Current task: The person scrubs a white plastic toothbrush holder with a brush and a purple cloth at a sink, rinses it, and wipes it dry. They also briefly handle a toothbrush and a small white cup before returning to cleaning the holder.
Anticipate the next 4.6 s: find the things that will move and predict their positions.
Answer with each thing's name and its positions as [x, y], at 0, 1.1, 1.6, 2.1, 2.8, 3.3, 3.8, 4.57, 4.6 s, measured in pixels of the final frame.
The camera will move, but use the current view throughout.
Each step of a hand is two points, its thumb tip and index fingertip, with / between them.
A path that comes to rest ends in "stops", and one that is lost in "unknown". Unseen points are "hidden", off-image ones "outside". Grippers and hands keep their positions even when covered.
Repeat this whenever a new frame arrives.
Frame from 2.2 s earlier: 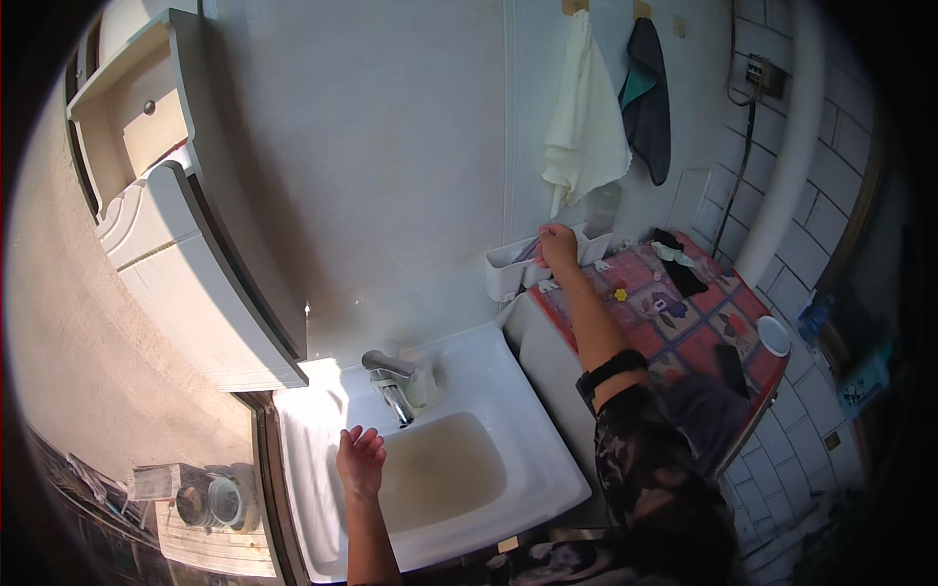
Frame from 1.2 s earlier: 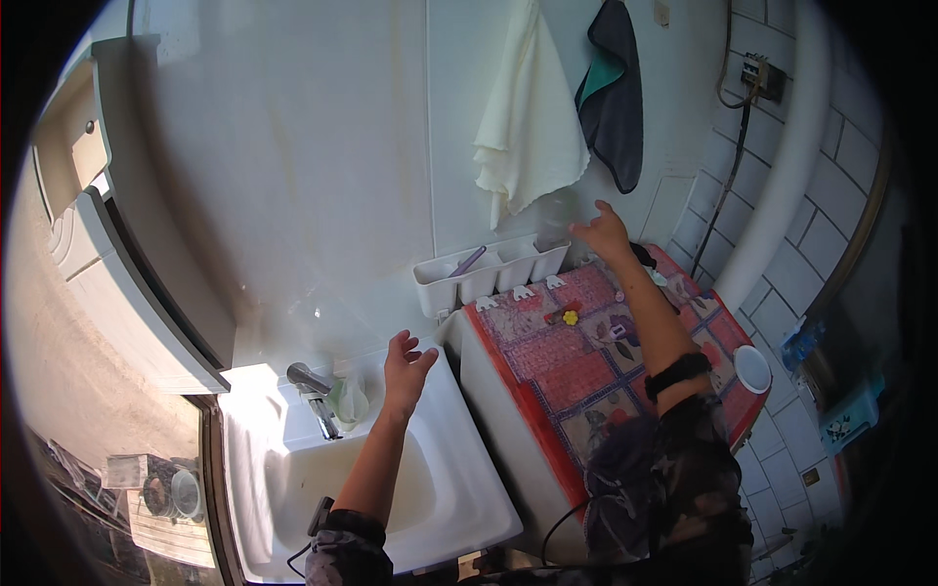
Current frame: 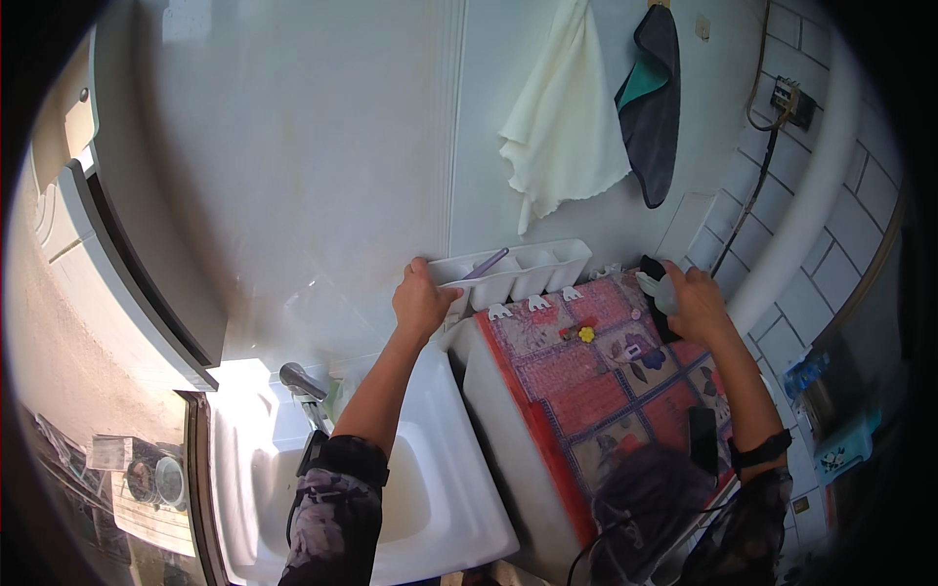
white plastic toothbrush holder: [510, 274] [509, 265] [504, 276] [505, 278] [525, 260] [528, 245] [485, 331] [429, 434] [426, 438]
purple toothbrush: [487, 264] [502, 243] [482, 261] [482, 267] [526, 228] [527, 206] [449, 419] hidden hidden
clear plastic bottle: [660, 292] [684, 342] stops
left hand: [459, 289]/[427, 265] [461, 267]/[435, 238] [445, 289]/[421, 261] [445, 295]/[421, 270] [478, 253]/[452, 225] [480, 229]/[458, 203] [418, 433]/[360, 376] [344, 531]/[344, 486] [340, 531]/[338, 487]
right hand: [671, 319]/[670, 267] [578, 253]/[580, 244] [576, 254]/[576, 243] [577, 254]/[579, 241] [588, 247]/[587, 244] [600, 235]/[594, 231] [591, 288]/[585, 256] [516, 383]/[504, 353] [518, 386]/[507, 355]

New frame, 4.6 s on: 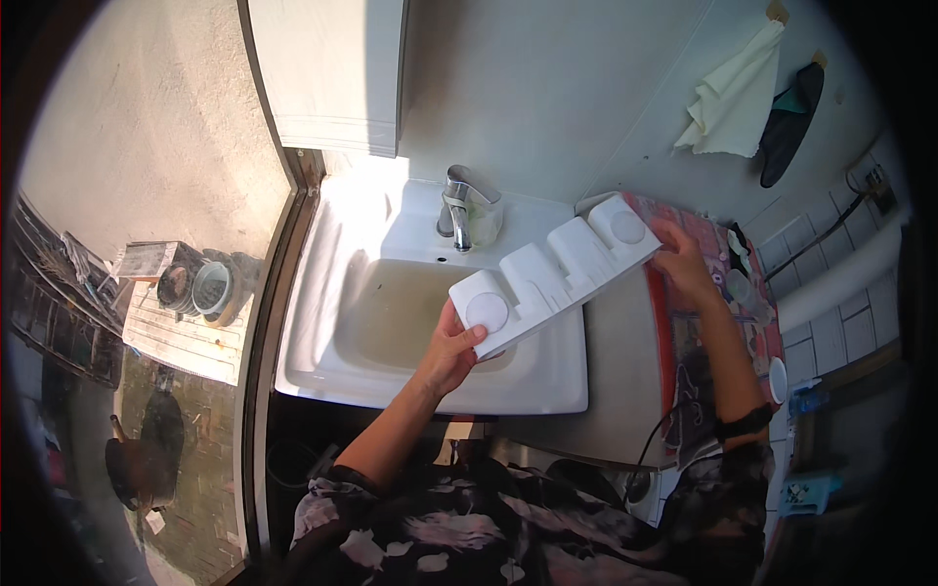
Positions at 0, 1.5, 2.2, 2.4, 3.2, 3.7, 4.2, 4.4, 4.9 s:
white plastic toothbrush holder: [554, 274] [444, 321] [392, 348] [389, 352] [373, 336] [379, 322] [421, 306] [431, 305] [444, 294]
purple cloth: [690, 410] [581, 361] [502, 356] [477, 351] [481, 341] [474, 347] [508, 364] stops
left hand: [482, 323]/[476, 287] [381, 362]/[399, 350] [322, 395]/[340, 384] [324, 398]/[339, 387] [326, 372]/[336, 364] [356, 372]/[326, 356] [369, 340]/[351, 301] [377, 332]/[374, 309] [379, 307]/[378, 298]
right hand: [658, 249]/[653, 225] [627, 356]/[620, 334] [458, 358]/[455, 335] [465, 336]/[464, 324] [477, 336]/[473, 329] [476, 334]/[469, 319] [515, 357]/[513, 341] [519, 361]/[517, 344] [520, 363]/[519, 348]

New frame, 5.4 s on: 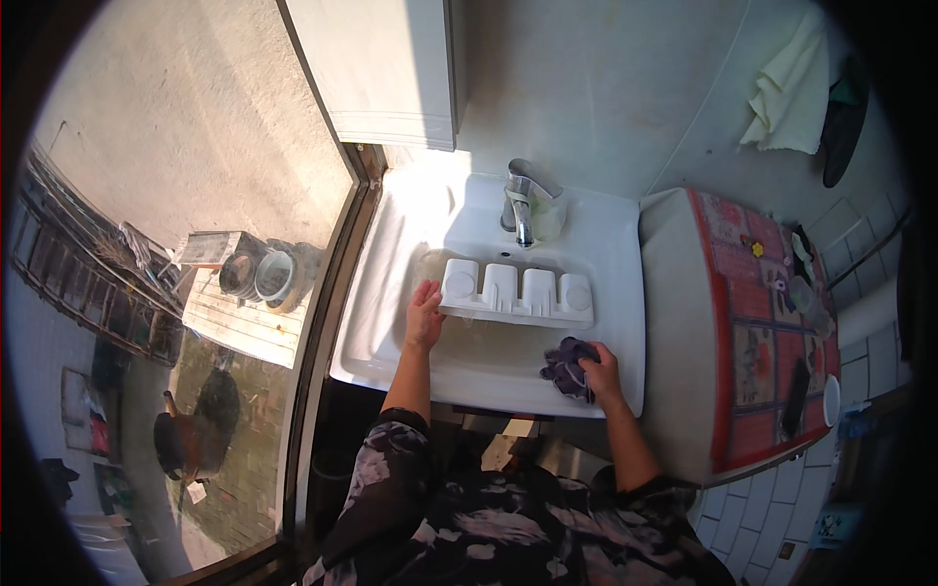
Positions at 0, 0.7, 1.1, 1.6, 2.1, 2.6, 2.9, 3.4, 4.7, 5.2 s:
white plastic toothbrush holder: [517, 293] [521, 304] [513, 299] [514, 301] [520, 303] [494, 324] [497, 326] [491, 325] [458, 321] [494, 314]
purple cloth: [569, 368] [580, 346] [532, 362] [521, 349] [521, 349] [521, 349] [521, 349] [521, 349] [574, 351] [567, 353]
left hand: [434, 294]/[427, 281] [456, 303]/[471, 303] [449, 295]/[463, 297] [447, 292]/[461, 295] [446, 314]/[456, 315] [464, 330]/[462, 323] [467, 335]/[464, 326] [460, 330]/[466, 332] [425, 324]/[427, 324] [462, 317]/[466, 317]
right hand: [580, 359]/[580, 345] [600, 334]/[597, 322] [531, 364]/[530, 349] [537, 326]/[528, 298] [536, 323]/[533, 317] [512, 347]/[508, 345] [532, 356]/[522, 343] [563, 352]/[555, 336] [596, 333]/[579, 336] [569, 335]/[586, 314]

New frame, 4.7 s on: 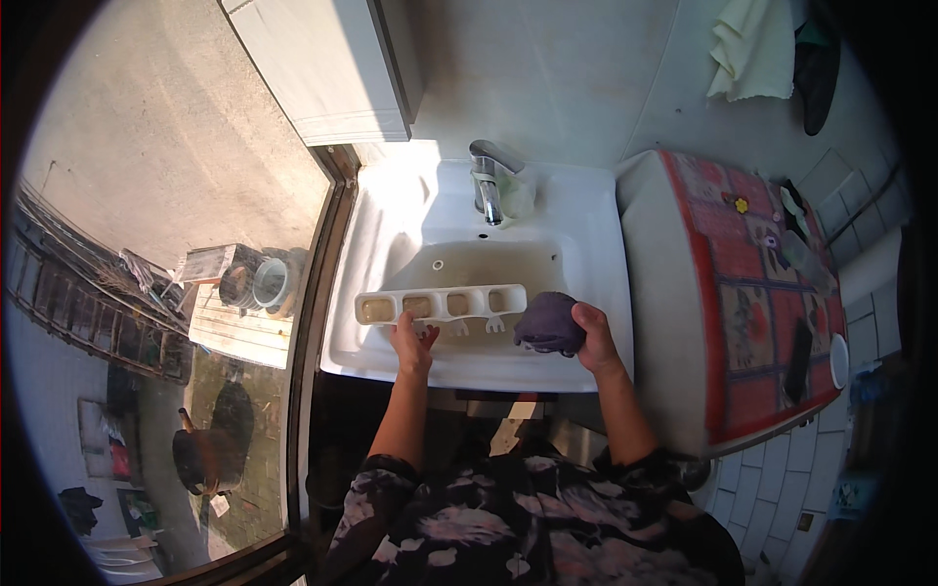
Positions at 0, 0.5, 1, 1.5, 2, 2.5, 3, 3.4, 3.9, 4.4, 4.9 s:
white plastic toothbrush holder: [441, 306] [478, 297] [486, 288] [494, 285] [481, 287] [483, 286] [490, 281] [481, 294] [473, 273] [471, 261] [476, 244]
purple cloth: [550, 324] [550, 328] [553, 324] [557, 325] [548, 329] [549, 326] [553, 321] [547, 326] [522, 302] stops
left hand: [409, 311]/[411, 312] [446, 302]/[451, 302] [452, 288]/[463, 287] [459, 284]/[471, 287] [453, 279]/[465, 285] [455, 285]/[464, 290] [456, 287]/[466, 290] [454, 301]/[459, 297] [439, 285]/[434, 265] [394, 297]/[363, 255] [415, 300]/[376, 256]
right hand: [574, 305]/[558, 309] [552, 311]/[570, 288] [563, 291]/[569, 282] [569, 288]/[571, 284] [561, 296]/[565, 291] [564, 295]/[568, 291] [562, 288]/[567, 282] [559, 294]/[562, 281] [555, 318]/[545, 300] [569, 265]/[581, 237] [584, 228]/[592, 205]

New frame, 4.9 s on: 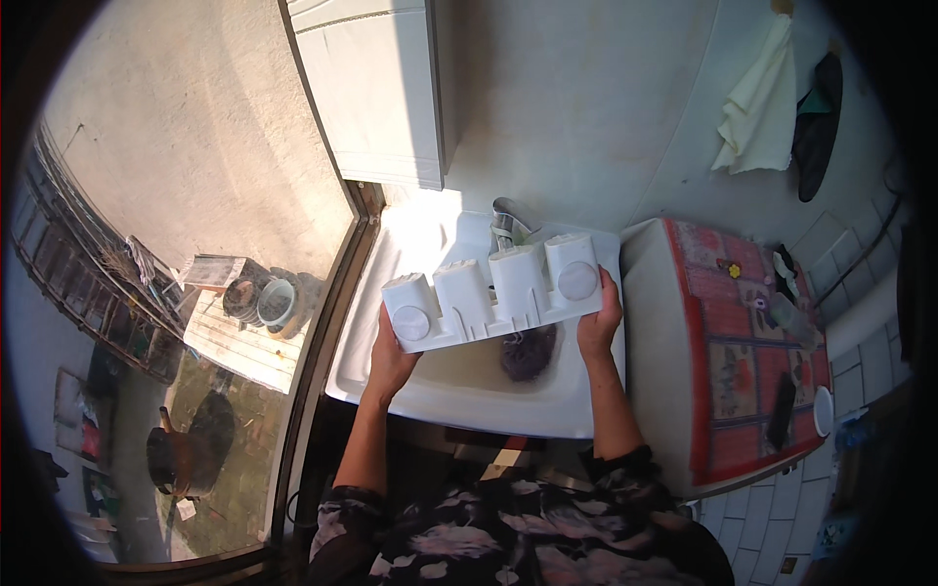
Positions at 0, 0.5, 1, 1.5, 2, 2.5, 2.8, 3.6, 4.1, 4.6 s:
white plastic toothbrush holder: [492, 293] [495, 304] [498, 330] [547, 214] [545, 179] stops
left hand: [429, 339]/[398, 293] [437, 360]/[383, 304] [437, 374]/[413, 324] [450, 234]/[454, 223] [492, 175]/[474, 168] [491, 174]/[471, 167] [493, 170]/[466, 159] [488, 182]/[463, 175] [478, 167]/[475, 170] [473, 164]/[474, 166]
right hand: [590, 287]/[599, 267] [589, 288]/[593, 270] [583, 290]/[575, 288] [640, 227]/[636, 224] [609, 201]/[619, 189] [605, 200]/[615, 190] [605, 197]/[616, 187] [605, 209]/[625, 194] [593, 197]/[615, 192] [597, 203]/[617, 194]

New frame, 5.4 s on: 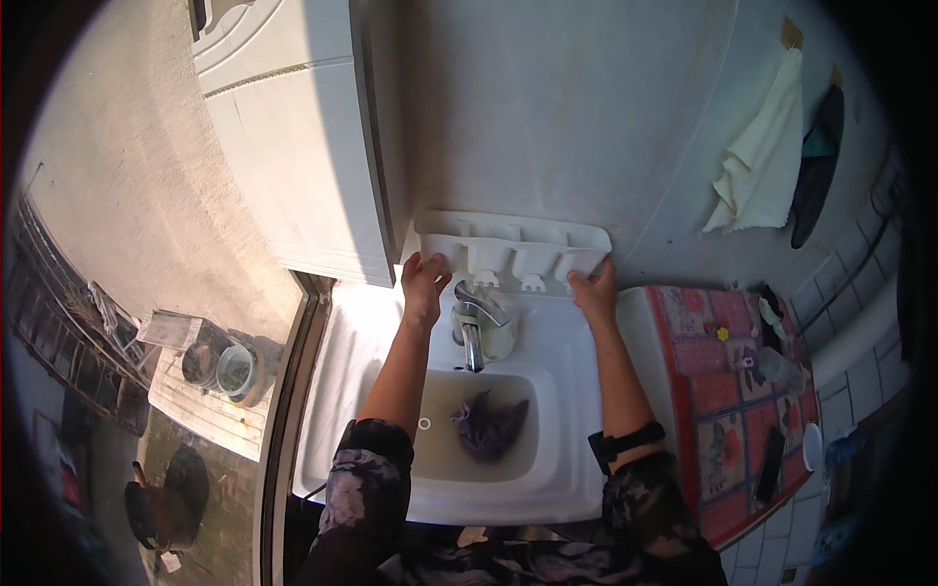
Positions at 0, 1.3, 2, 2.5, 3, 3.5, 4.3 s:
white plastic toothbrush holder: [511, 248] [510, 252] [501, 371] [459, 419] [441, 382] [475, 384] [400, 383]
left hand: [436, 256]/[431, 250] [439, 257]/[423, 247] [380, 392]/[410, 378] [373, 399]/[351, 365] [451, 420]/[405, 385] [491, 414]/[431, 379] [413, 406]/[376, 388]
right hand: [571, 273]/[595, 259] [565, 275]/[588, 267] [599, 380]/[605, 356] [551, 431]/[562, 423] [515, 446]/[521, 443] [516, 441]/[531, 438] [536, 444]/[530, 419]

